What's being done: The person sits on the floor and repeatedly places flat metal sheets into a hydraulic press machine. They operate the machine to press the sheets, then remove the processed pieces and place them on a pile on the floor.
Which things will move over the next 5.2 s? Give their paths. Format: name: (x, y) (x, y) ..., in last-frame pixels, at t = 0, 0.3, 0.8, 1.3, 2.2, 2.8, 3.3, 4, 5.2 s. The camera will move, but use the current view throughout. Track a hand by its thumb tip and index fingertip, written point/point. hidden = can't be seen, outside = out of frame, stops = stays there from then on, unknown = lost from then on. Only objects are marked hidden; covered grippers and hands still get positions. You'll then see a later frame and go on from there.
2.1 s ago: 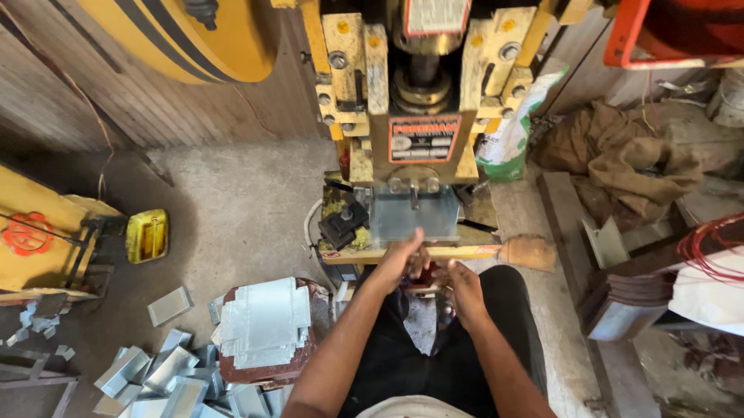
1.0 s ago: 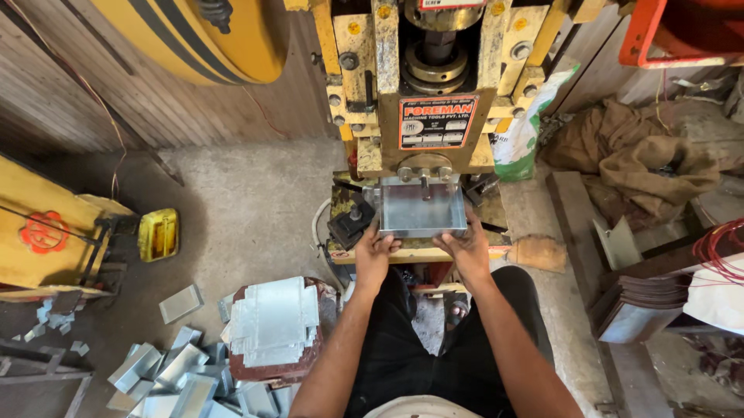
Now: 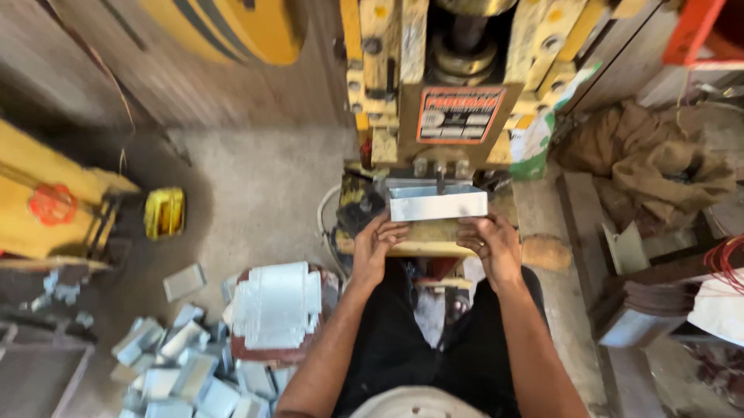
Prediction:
galvanized metal sheet: (437, 202) (427, 251) (285, 325) hidden hidden hidden hidden hidden hidden
galvanized metal sheet: (277, 304) (277, 304) (277, 304) (266, 309) (282, 312) (264, 294) (274, 302) (271, 254) (417, 245)
left hand: (390, 237)/(389, 212) (363, 270)/(385, 281) (283, 345)/(292, 349) (325, 293)/(301, 280) (329, 328)/(322, 310) (296, 322)/(275, 335) (278, 321)/(279, 330) (290, 277)/(271, 267) (373, 261)/(380, 267)
right hand: (482, 219)/(476, 210) (463, 263)/(475, 254) (376, 310)/(368, 305) (397, 292)/(389, 289) (385, 295)/(380, 296) (392, 294)/(383, 293) (406, 291)/(398, 293) (399, 291)/(390, 294) (449, 282)/(444, 268)

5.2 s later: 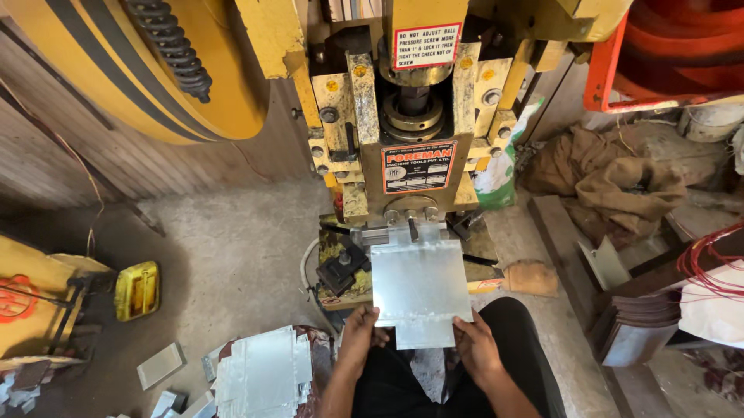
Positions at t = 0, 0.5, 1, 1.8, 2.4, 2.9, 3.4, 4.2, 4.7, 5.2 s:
galvanized metal sheet: (420, 284) (414, 267) (413, 267) (419, 269) (420, 277) (413, 263) (414, 248) (411, 261) (410, 256) (410, 252)
left hand: (377, 306)/(384, 311) (368, 293)/(376, 292) (359, 290)/(374, 295) (361, 299)/(392, 295) (386, 287)/(390, 280) (376, 298)/(382, 290) (337, 287)/(372, 280) (384, 287)/(389, 283) (385, 283)/(385, 274) (412, 323)/(421, 333)
right hand: (456, 319)/(449, 305) (451, 299)/(463, 274) (472, 284)/(458, 269) (468, 269)/(456, 267) (483, 301)/(475, 298) (464, 294)/(462, 273) (484, 277)/(468, 268) (434, 299)/(422, 297) (427, 288)/(424, 294) (427, 285)/(425, 289)

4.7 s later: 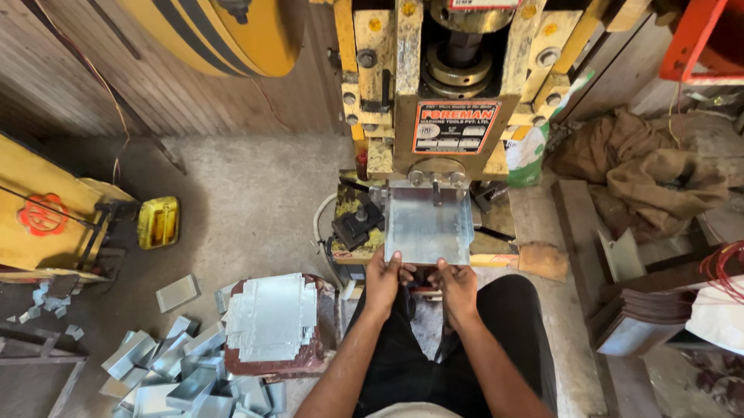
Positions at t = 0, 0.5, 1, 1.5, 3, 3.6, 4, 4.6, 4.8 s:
galvanized metal sheet: (427, 226) (427, 222) (432, 220) (451, 280) (436, 208) (373, 284) (294, 335) (178, 326) (137, 322)
left hand: (399, 251)/(399, 242) (422, 294)/(429, 304) (432, 237)/(437, 256) (401, 262)/(417, 270) (409, 236)/(389, 204) (342, 301)/(333, 304) (282, 372)/(283, 366) (330, 328)/(325, 307) (335, 330)/(332, 318)
right hand: (440, 260)/(436, 266) (440, 257)/(438, 261) (457, 265)/(450, 260) (519, 257)/(484, 234) (455, 239)/(474, 207) (404, 293)/(411, 268) (326, 363)/(313, 335) (393, 294)/(387, 290) (420, 299)/(413, 295)

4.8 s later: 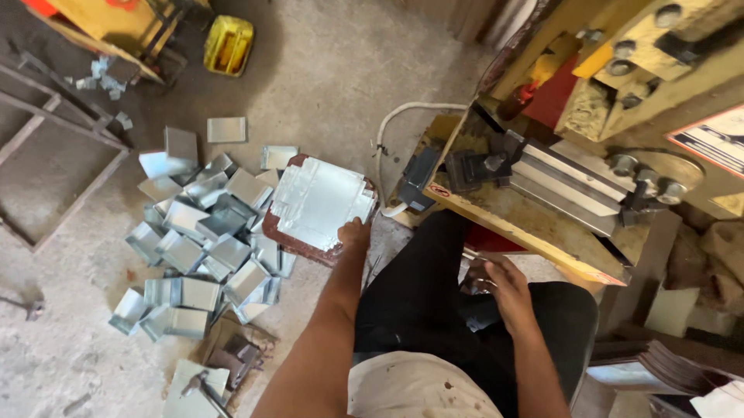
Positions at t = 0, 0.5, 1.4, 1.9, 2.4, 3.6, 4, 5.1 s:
galvanized metal sheet: (324, 202) (320, 209) (393, 178) (514, 222) (532, 200) (553, 217) (524, 198) (554, 176)
left hand: (366, 239)/(368, 227) (323, 256)/(323, 245) (364, 196)/(368, 196) (476, 211)/(477, 211) (480, 203)/(485, 198) (493, 215)/(521, 221) (484, 210)/(487, 201) (461, 177)/(487, 192)
right hand: (490, 264)/(480, 255) (487, 262)/(478, 255) (499, 255)/(484, 245) (546, 270)/(543, 251) (569, 245)/(581, 226) (580, 264)/(577, 248) (585, 264)/(590, 251) (625, 236)/(590, 216)

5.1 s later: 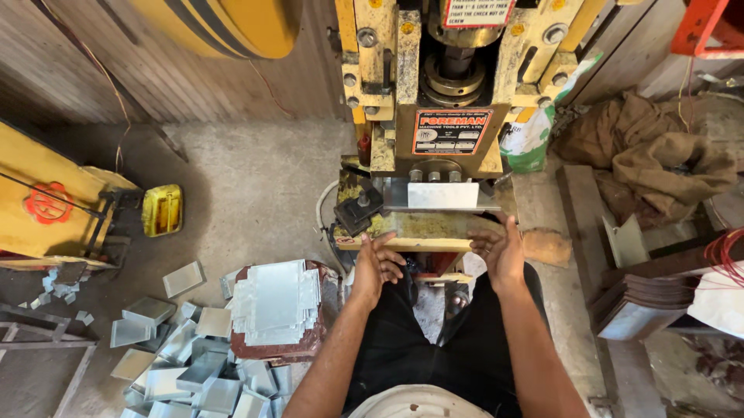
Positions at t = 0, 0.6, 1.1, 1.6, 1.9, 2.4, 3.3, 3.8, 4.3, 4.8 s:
galvanized metal sheet: (439, 197) (442, 217) (431, 212) (437, 196) (433, 205) (439, 236) (434, 201) (441, 193) (424, 242) (345, 301)
left hand: (363, 234)/(396, 235) (407, 247)/(408, 244) (393, 242)/(394, 226) (432, 268)/(431, 271) (439, 219)/(445, 235) (369, 238)/(410, 235) (407, 231)/(388, 204) (412, 224)/(381, 192) (373, 265)/(381, 260) (317, 322)/(320, 339)
right hand: (511, 216)/(486, 213) (455, 253)/(456, 248) (443, 248)/(438, 249) (457, 253)/(456, 238) (500, 254)/(472, 251) (477, 228)/(477, 214) (448, 232)/(481, 204) (452, 220)/(489, 192) (463, 249)/(475, 239) (381, 297)/(374, 286)

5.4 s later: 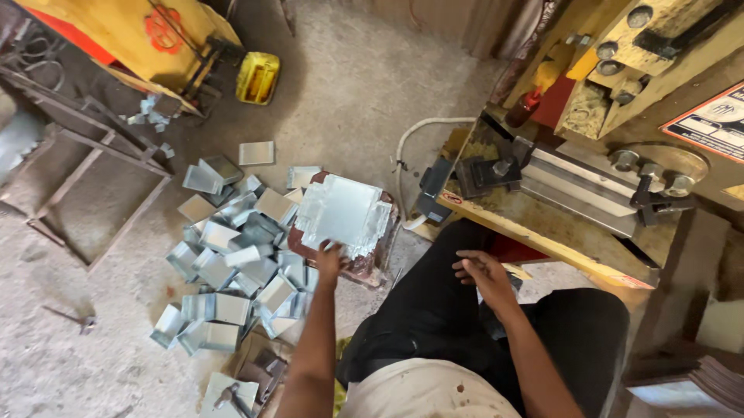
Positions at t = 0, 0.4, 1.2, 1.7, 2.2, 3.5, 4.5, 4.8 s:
galvanized metal sheet: (343, 215) (338, 207) (338, 217) (334, 224) (337, 191) (551, 208) (562, 192) (562, 207)
left hand: (338, 241)/(332, 233) (386, 215)/(381, 191) (368, 239)/(364, 201) (328, 248)/(319, 254) (330, 198)/(329, 200) (487, 213)/(493, 212) (460, 184)/(494, 193) (482, 199)/(517, 201)
right hand: (467, 261)/(460, 255) (485, 264)/(479, 258) (443, 243)/(436, 240) (456, 254)/(448, 251) (472, 262)/(463, 257) (577, 248)/(597, 230) (637, 247)/(603, 228) (608, 236)/(604, 224)

